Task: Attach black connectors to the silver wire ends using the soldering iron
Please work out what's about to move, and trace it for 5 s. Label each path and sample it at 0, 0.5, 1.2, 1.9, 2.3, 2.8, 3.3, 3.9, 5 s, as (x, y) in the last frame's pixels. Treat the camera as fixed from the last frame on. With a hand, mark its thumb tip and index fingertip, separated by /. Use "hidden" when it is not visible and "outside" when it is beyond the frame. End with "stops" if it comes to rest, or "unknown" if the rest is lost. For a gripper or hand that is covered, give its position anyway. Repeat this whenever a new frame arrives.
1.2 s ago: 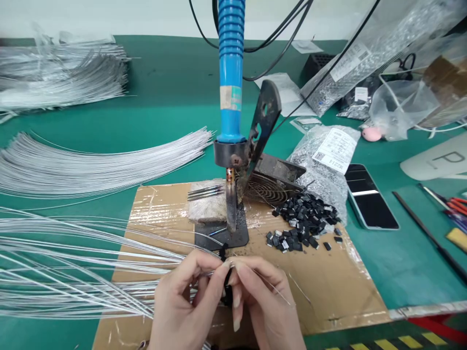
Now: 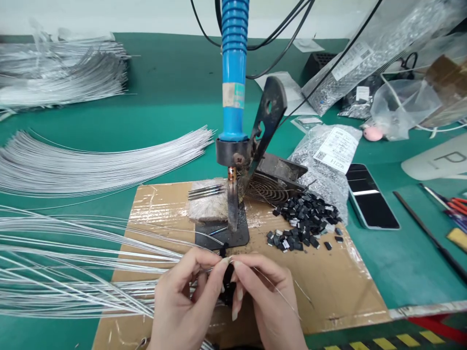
small black connector: hidden hidden hidden hidden (271, 238) (272, 249) (259, 250) (238, 259) (238, 250)
thin solder wire: (274, 287) (276, 287) (285, 282) (277, 289) (307, 289) (303, 296) (305, 281) (288, 288) (277, 285)
left hand: (221, 262)/(222, 272) (223, 267)/(224, 278) (224, 271)/(225, 282) (223, 268)/(222, 275) (221, 262)/(222, 262) (222, 265)/(222, 269) (222, 263)/(223, 270) (232, 266)/(227, 277) (228, 252)/(226, 262)
right hand: (236, 264)/(229, 265) (237, 266)/(231, 272) (240, 266)/(236, 281) (244, 264)/(231, 269) (273, 247)/(270, 241) (275, 251)/(274, 250) (261, 250)/(257, 249) (239, 255)/(235, 262) (269, 255)/(271, 285)

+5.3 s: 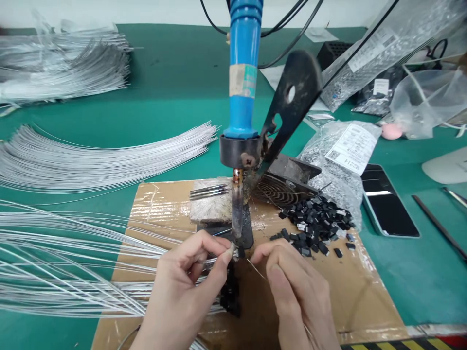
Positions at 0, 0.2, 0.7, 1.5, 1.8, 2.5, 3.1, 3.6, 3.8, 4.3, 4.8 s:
silver wire pair: (120, 235) (121, 234) (120, 231) (118, 230) (115, 230) (112, 231) (111, 232) (110, 232) stops
small black connector: (241, 253) (241, 250) (240, 244) stops
left hand: (231, 255)/(229, 265) (231, 253)/(228, 264) (232, 248)/(228, 256) (228, 242)/(228, 253) (229, 243)/(226, 254) (226, 242)/(227, 253) (224, 244)/(227, 256) (225, 244)/(228, 255) (227, 246)/(230, 256) stops
right hand: (273, 262)/(265, 286) (267, 259)/(263, 281) (256, 260)/(266, 287) (256, 256)/(266, 286) (256, 257)/(264, 285) (254, 257)/(262, 285) (254, 257)/(261, 286) (253, 258)/(258, 284) (253, 259)/(259, 285) (252, 259)/(256, 282) (254, 257)/(255, 282)

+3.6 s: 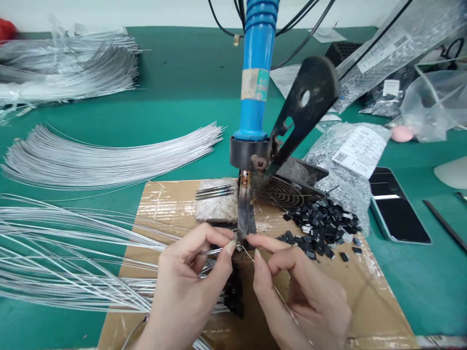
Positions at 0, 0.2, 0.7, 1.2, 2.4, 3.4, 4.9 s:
thin solder wire: (282, 298) (283, 299) (281, 298) (281, 299) (281, 300) (281, 303) (360, 264)
left hand: (230, 244)/(233, 255) (232, 246)/(235, 256) (231, 245)/(234, 256) (232, 246)/(237, 256) (231, 247)/(237, 258) (232, 249)/(237, 259) (170, 167)/(169, 170)
right hand: (258, 259)/(263, 284) (258, 260)/(264, 285) (258, 259)/(262, 282) (259, 258)/(260, 283) (260, 256)/(257, 279) (258, 255)/(253, 271) (367, 248)/(343, 265)

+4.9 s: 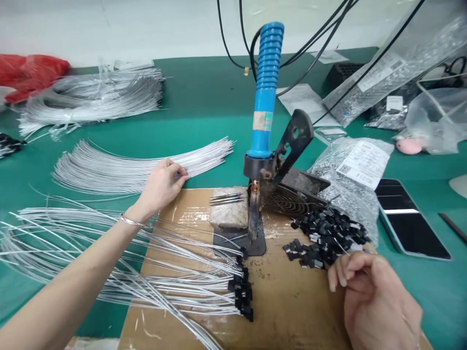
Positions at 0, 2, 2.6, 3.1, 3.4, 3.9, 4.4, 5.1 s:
thin solder wire: (369, 272) (363, 266) (361, 268) (314, 299) (296, 300) (288, 304) (287, 303) (294, 297)
silver wire pair: hidden hidden (133, 182) (136, 219) (138, 252) (137, 256) (142, 249) (151, 247)
left hand: (187, 176)/(186, 178) (188, 169)/(186, 158) (178, 168)/(175, 171) unknown
right hand: (375, 257)/(352, 273) (345, 254)/(331, 274) (346, 253)/(332, 275) (302, 269)/(289, 282) (256, 275)/(262, 297) (249, 274)/(256, 297) (256, 278)/(257, 301) (264, 265)/(249, 272)

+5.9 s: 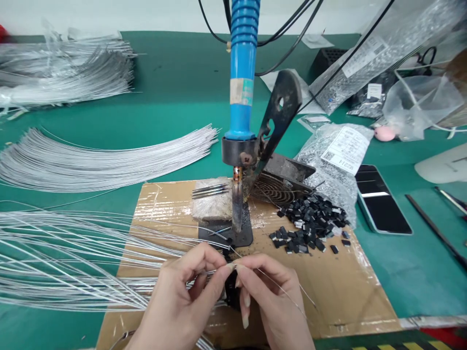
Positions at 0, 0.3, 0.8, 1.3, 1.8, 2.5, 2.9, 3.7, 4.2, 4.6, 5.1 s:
thin solder wire: (277, 285) (278, 284) (279, 281) (277, 281) (276, 280) (278, 285) (280, 284) (286, 282) (280, 289) (314, 288) (306, 299)
silver wire pair: (120, 248) (121, 248) (121, 247) (120, 243) (120, 241) (122, 238) stops
left hand: (230, 264)/(225, 281) (228, 266)/(222, 284) (229, 267)/(225, 285) (232, 264)/(228, 282) (232, 264)/(231, 279) (228, 259)/(227, 272) (226, 264)/(227, 277) (227, 266)/(228, 279) (228, 264)/(228, 276) (225, 259)/(227, 261) (225, 260)/(226, 267)
right hand: (238, 266)/(232, 273) (239, 267)/(234, 278) (242, 267)/(236, 281) (244, 263)/(235, 273) (243, 261)/(236, 273) (242, 261)/(233, 265) (243, 264)/(237, 274) (244, 263)/(240, 279) (243, 264)/(235, 271) (278, 247)/(278, 242) (280, 256)/(278, 252)

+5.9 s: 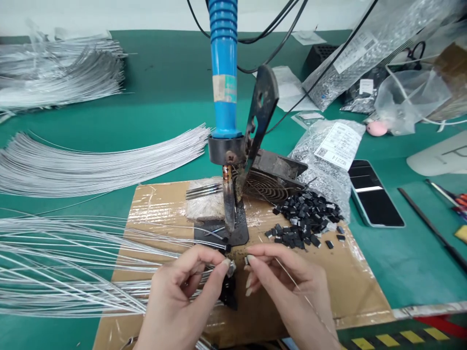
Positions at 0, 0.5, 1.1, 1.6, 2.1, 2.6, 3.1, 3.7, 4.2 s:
thin solder wire: (299, 289) (291, 293) (287, 298) (278, 290) (275, 282) stops
silver wire pair: (120, 243) (121, 242) (120, 241) (116, 238) (116, 236) (116, 234) (114, 236) stops
small black connector: (247, 261) (236, 265) (239, 259) (236, 250) (235, 240) stops
left hand: (223, 264)/(223, 273) (233, 270)/(228, 278) (233, 261)/(229, 270) (223, 250)/(223, 261) (227, 242)/(225, 252) (227, 239)/(223, 246) (225, 238)/(224, 247) (222, 239)/(223, 248) (222, 241)/(224, 250)
right hand: (249, 257)/(247, 255) (237, 262)/(237, 266) (272, 257)/(251, 235) (262, 254)/(265, 283) (252, 255)/(262, 277) stops

